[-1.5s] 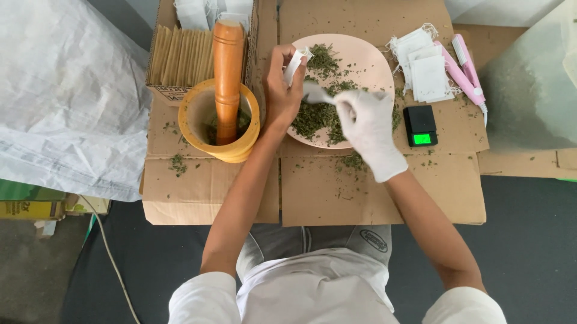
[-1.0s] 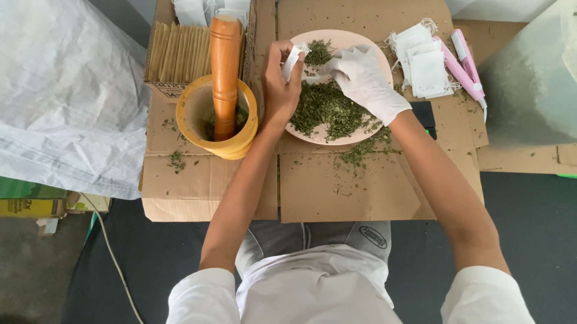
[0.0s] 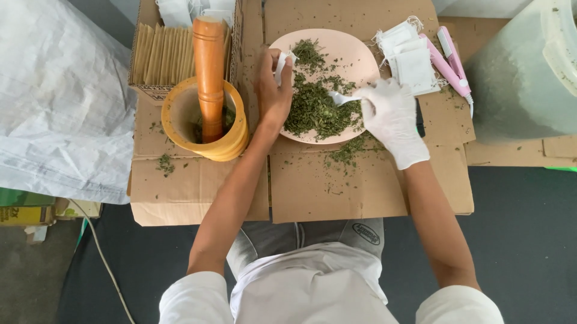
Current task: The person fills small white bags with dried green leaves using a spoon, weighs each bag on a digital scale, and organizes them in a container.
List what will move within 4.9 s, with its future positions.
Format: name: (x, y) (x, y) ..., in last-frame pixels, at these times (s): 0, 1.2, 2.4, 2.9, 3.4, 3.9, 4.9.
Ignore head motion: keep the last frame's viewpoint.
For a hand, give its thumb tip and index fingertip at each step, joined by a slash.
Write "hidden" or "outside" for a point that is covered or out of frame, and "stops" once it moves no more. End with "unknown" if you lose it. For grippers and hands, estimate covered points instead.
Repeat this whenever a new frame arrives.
white plastic spoon: (350, 99) (367, 80) (390, 118) (381, 114) (364, 109) (344, 100) (298, 83)
small white drawstring tea bag: (283, 66) (266, 61) (264, 58) (263, 59) (264, 60) (263, 57) (257, 56)
left hand: (287, 58)/(283, 66) (267, 50)/(265, 56) (264, 48)/(263, 52) (263, 48)/(261, 53) (264, 50)/(262, 55) (264, 49)/(262, 53) (255, 48)/(256, 54)
right hand: (367, 95)/(355, 97) (380, 87)/(373, 81) (397, 131)/(398, 119) (399, 108)/(391, 107) (378, 102)/(371, 101) (358, 98)/(350, 96) (307, 75)/(299, 77)

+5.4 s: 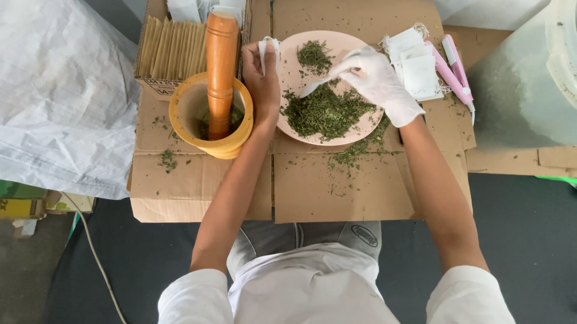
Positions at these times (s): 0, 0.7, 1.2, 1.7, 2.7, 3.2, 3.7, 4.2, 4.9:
white plastic spoon: (323, 81) (364, 89) (371, 86) (376, 90) (368, 92) (367, 92) (372, 93) stops
small white drawstring tea bag: (269, 54) (307, 68) (322, 91) (326, 91) (334, 97) (333, 93) stops
left hand: (270, 46)/(269, 51) (316, 64)/(313, 71) (331, 91)/(329, 84) (327, 97)/(331, 80) (341, 112)/(342, 82) (338, 108)/(341, 76) (334, 104)/(340, 80) stops
right hand: (339, 75)/(330, 76) (385, 95)/(385, 88) (398, 80)/(397, 79) (408, 80)/(403, 84) (392, 85)/(389, 87) (391, 87)/(387, 91) (397, 88)/(391, 93) (407, 84)/(401, 86) (405, 86)/(399, 90)

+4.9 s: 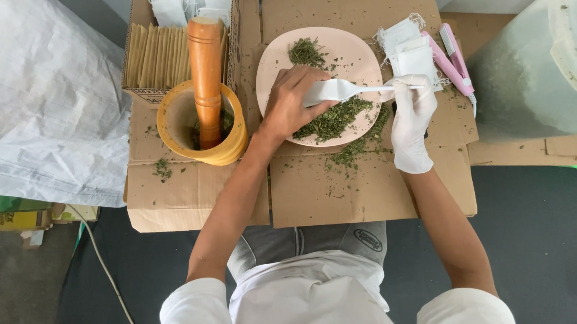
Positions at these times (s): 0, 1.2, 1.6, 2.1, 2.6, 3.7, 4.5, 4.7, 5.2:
white plastic spoon: (370, 89) (354, 97) (370, 85) (382, 76) (366, 64) (339, 58) (374, 77) (350, 94) (369, 84)
small white drawstring tea bag: (322, 92) (305, 74) (308, 75) (312, 79) (311, 83) (309, 82) (298, 67) stops
left hand: (329, 102)/(330, 77) (317, 79)/(307, 63) (320, 82)/(310, 64) (325, 85)/(313, 67) (329, 89)/(317, 69) (325, 86)/(312, 66) (308, 69)/(292, 53) stops
right hand: (400, 82)/(394, 86) (373, 88)/(373, 85) (396, 79)/(393, 78) (416, 66)/(415, 69) (396, 46)/(397, 48) (358, 37)/(353, 44) (398, 70)/(395, 73) (372, 86)/(367, 85) (393, 75)/(389, 74)

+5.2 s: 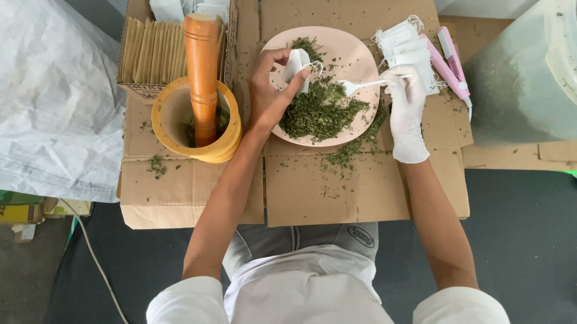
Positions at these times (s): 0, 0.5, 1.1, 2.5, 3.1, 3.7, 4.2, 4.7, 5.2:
white plastic spoon: (365, 85) (344, 95) (376, 71) (330, 68) (326, 77) (331, 84) (332, 90) (333, 98) (333, 98)
small white drawstring tea bag: (298, 68) (298, 70) (307, 78) (310, 88) (307, 87) (296, 69) (315, 80) (327, 80) (339, 83)
left hand: (307, 71)/(291, 54) (307, 71)/(291, 54) (316, 80)/(304, 64) (306, 70)/(306, 70) (305, 71)/(307, 71) (277, 55)/(283, 58) (300, 67)/(307, 67) (330, 92)/(331, 75) (334, 99)/(334, 81)
right hand: (389, 77)/(386, 76) (363, 87)/(360, 85) (405, 60)/(404, 65) (350, 51)/(345, 56) (342, 70)/(335, 70) (351, 88)/(350, 80) (332, 91)/(331, 87) (340, 81)/(342, 79) (354, 79)/(359, 78)

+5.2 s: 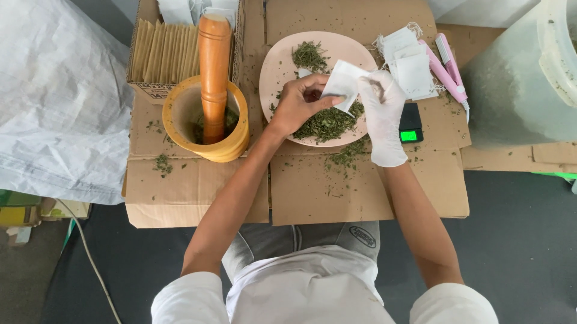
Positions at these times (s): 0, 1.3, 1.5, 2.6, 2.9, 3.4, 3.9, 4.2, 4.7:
small white drawstring tea bag: (345, 85) (428, 109) (423, 113) (424, 113) (424, 113) (424, 113) (419, 113) (426, 104) (334, 81)
left hand: (341, 99)/(341, 82) (412, 102)/(401, 105) (407, 103)/(398, 103) (381, 96)/(401, 99) (386, 95)/(385, 111) (380, 93)/(387, 103) (399, 95)/(417, 90) (403, 97)/(408, 66) (331, 79)/(331, 90)
right hand: (359, 81)/(364, 80) (446, 116)/(450, 110) (444, 118)/(447, 114) (471, 147)/(459, 136) (470, 134)/(452, 144) (464, 137)/(451, 139) (432, 119)/(436, 123) (436, 109)/(438, 108) (357, 76)/(360, 73)

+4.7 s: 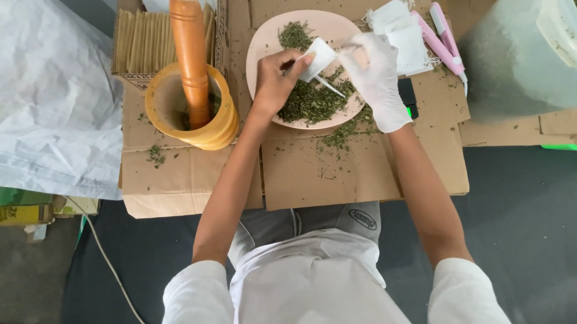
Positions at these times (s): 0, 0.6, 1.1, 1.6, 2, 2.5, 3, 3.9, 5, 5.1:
white plastic spoon: (323, 82) (326, 59) (346, 38) (327, 57) (325, 57) (330, 47) (325, 53) (320, 56) (339, 42) (344, 37)
small white drawstring tea bag: (316, 59) (297, 55) (298, 60) (296, 65) (299, 61) (305, 46) (302, 50) (297, 50) (288, 42) (285, 40)
left hand: (312, 56)/(314, 68) (293, 50)/(292, 59) (298, 55)/(294, 62) (284, 44)/(282, 62) (286, 48)/(283, 54) (293, 52)/(292, 50) (289, 50)/(290, 48) (284, 48)/(285, 47) (270, 43)/(274, 42) (269, 42)/(272, 40)
right hand: (341, 52)/(344, 48) (329, 61)/(333, 65) (362, 45)/(358, 44) (344, 58)/(342, 60) (340, 59)/(338, 59) (348, 54)/(344, 51) (342, 57)/(338, 55) (339, 59)/(338, 58) (360, 48)/(357, 45) (363, 45)/(358, 41)

